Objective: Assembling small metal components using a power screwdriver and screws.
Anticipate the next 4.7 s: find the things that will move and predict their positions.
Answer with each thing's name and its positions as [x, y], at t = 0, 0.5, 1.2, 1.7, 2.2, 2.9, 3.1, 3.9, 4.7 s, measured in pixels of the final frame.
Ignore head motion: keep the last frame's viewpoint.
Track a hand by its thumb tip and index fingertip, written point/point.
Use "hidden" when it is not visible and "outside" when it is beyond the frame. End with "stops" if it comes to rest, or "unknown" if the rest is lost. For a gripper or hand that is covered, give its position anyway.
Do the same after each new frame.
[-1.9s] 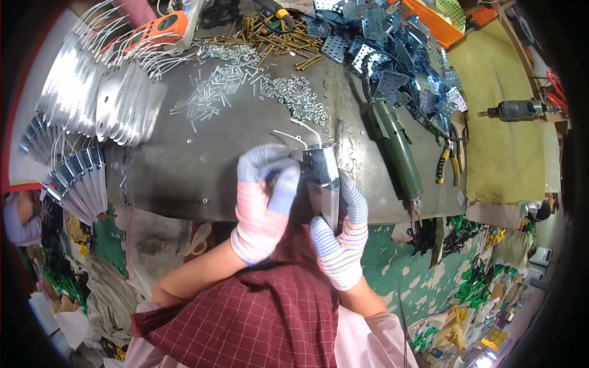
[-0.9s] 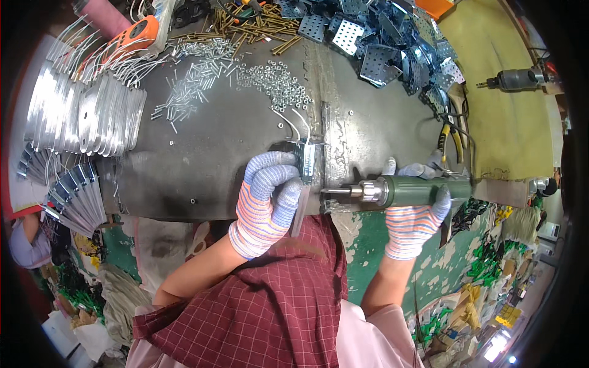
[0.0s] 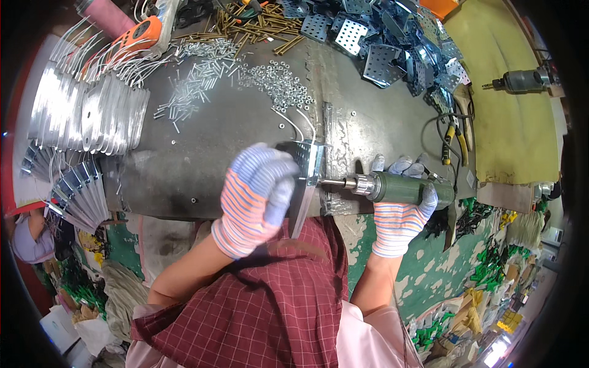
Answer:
wired metal plate with perforated bracket attached: [308, 182] [308, 182] [305, 182] [308, 182] [309, 182] [306, 181] [307, 181] [309, 182] [272, 188]
left hand: [289, 176]/[288, 163] [269, 127]/[268, 117] [280, 180]/[291, 166] [290, 182]/[294, 175] [296, 182]/[295, 171] [288, 184]/[286, 171] [291, 183]/[289, 173] [295, 185]/[295, 173] [433, 151]/[444, 153]
right hand: [433, 189]/[427, 159] [434, 187]/[423, 155] [435, 188]/[426, 172] [434, 189]/[426, 163] [434, 187]/[423, 157] [436, 186]/[424, 155] [436, 186]/[424, 165] [438, 187]/[427, 169] [420, 190]/[413, 168]

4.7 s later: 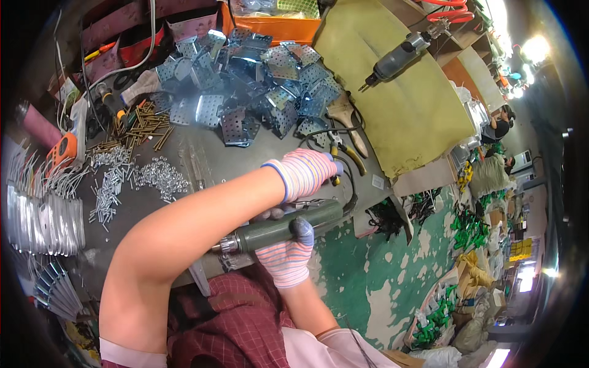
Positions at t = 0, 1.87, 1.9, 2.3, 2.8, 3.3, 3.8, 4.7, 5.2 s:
wired metal plate with perforated bracket attached: [198, 272] [198, 272] [198, 272] [198, 272] [194, 251] [195, 252] [195, 253] [215, 241] [219, 241]
green power screwdriver: [276, 230] [273, 224] [273, 224] [254, 232] [264, 233] [262, 234] [270, 225] [282, 234] [289, 232]
yellow-handled needle-nose pliers: [341, 150] [96, 244] [99, 246] [104, 257] stops
left hand: [318, 178]/[334, 174] [63, 220]/[76, 209] [70, 228]/[82, 218] [132, 253]/[119, 236] [142, 242]/[152, 232] [170, 253]/[169, 244] [170, 253]/[168, 244] [199, 282]/[192, 276] [213, 288]/[197, 258]
right hand: [301, 224]/[290, 208] [308, 212]/[291, 175] [308, 211]/[291, 175] [284, 218]/[270, 181] [293, 221]/[283, 186] [295, 220]/[281, 187] [300, 215]/[292, 180] [314, 220]/[297, 203] [322, 218]/[305, 197]

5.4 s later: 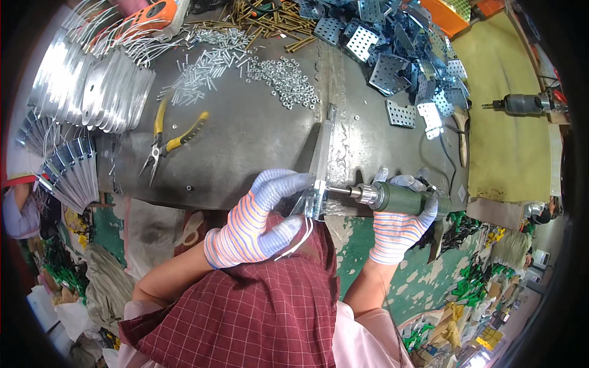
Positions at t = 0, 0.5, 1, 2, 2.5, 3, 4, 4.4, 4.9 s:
wired metal plate with perforated bracket attached: [318, 178] [317, 177] [317, 177] [317, 176] [331, 181] [331, 175] [328, 176] stops
green power screwdriver: [398, 199] [398, 197] [399, 198] [408, 205] stops
left hand: [297, 223]/[306, 180] [291, 212]/[302, 177] [305, 202]/[306, 171] [317, 218]/[306, 179] [333, 219]/[331, 179] [282, 125]/[287, 107] [307, 181]/[317, 177] [312, 183]/[323, 181] [315, 186]/[311, 180]
right hand: [437, 200]/[426, 169] [439, 199]/[427, 167] [439, 200]/[427, 170] [446, 210]/[443, 178] [447, 212]/[444, 178] [446, 208]/[441, 177] [447, 204]/[442, 171] [444, 203]/[441, 178] [446, 208]/[445, 182]

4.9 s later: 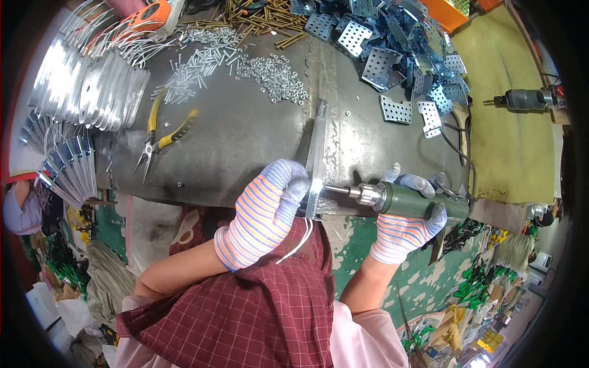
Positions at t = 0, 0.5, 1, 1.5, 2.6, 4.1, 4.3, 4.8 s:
wired metal plate with perforated bracket attached: [316, 175] [316, 175] [282, 189] [292, 174] [294, 173] [286, 181] stops
green power screwdriver: [405, 201] [408, 205] [425, 214] [389, 199] [385, 192] [385, 191] [383, 188] [388, 190]
yellow-handled needle-nose pliers: [154, 143] [154, 143] [154, 143] [154, 143] [154, 143] [120, 144] [150, 146] [210, 167]
left hand: [302, 183]/[299, 177] [292, 189]/[291, 186] [248, 170]/[277, 171] [287, 207]/[275, 168] [287, 208]/[278, 168] [85, 131]/[95, 116] [111, 138]/[133, 121] [241, 183]/[236, 142]
right hand: [443, 208]/[442, 181] [447, 215]/[447, 181] [463, 222]/[461, 184] [435, 204]/[426, 168] [428, 192]/[417, 176] [431, 192]/[419, 172] [430, 189]/[417, 171] [432, 191]/[419, 160]

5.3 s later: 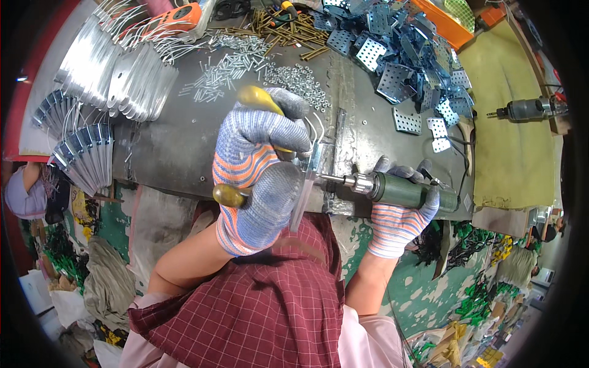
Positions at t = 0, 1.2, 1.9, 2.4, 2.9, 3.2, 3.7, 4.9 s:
wired metal plate with perforated bracket attached: [308, 179] [308, 179] [308, 179] [278, 154] [103, 177] [56, 178] [70, 185] [63, 181]
green power screwdriver: [399, 190] [403, 196] [403, 188] [455, 171] [416, 146] [403, 144] stops
yellow-handled needle-nose pliers: [262, 152] [264, 149] [180, 122] stops
triangular metal plate with white wires: hidden hidden hidden hidden [135, 76] [135, 76] [135, 76] [105, 80]
left hand: [298, 170]/[300, 138] [316, 146]/[311, 152] [238, 127]/[218, 97] [273, 174]/[270, 132] [149, 197]/[97, 164] [70, 177]/[46, 180] [96, 185]/[60, 183] [117, 91]/[97, 79]
right hand: [439, 193]/[429, 180] [433, 204]/[441, 169] [440, 195]/[435, 161] [450, 188]/[456, 153] [419, 162]/[432, 132] [351, 169]/[357, 142] [298, 176]/[295, 155] [278, 187]/[279, 167]

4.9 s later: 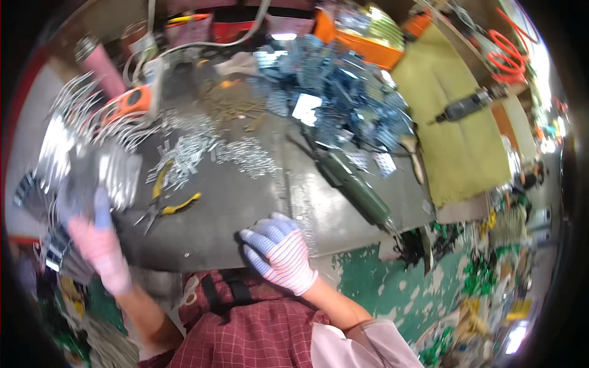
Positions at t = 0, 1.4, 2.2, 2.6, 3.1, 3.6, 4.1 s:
triangular metal plate with white wires: [87, 179] [214, 227] [215, 218] [212, 246] [220, 255] [163, 240] [165, 241]
blue perforated metal bracket: hidden [295, 215] [277, 248] [261, 232] [219, 222] [155, 214] [158, 216]
left hand: [100, 189]/[77, 174] [213, 241]/[213, 199] [208, 229]/[215, 191] [209, 237]/[220, 219] [220, 244]/[232, 230] [146, 229]/[167, 218] [149, 230]/[166, 218]
right hand: [253, 249]/[250, 232] [321, 200]/[323, 183] [283, 238]/[289, 235] [266, 222]/[270, 215] [225, 211]/[226, 202] [203, 166]/[202, 154] [198, 213]/[201, 205]

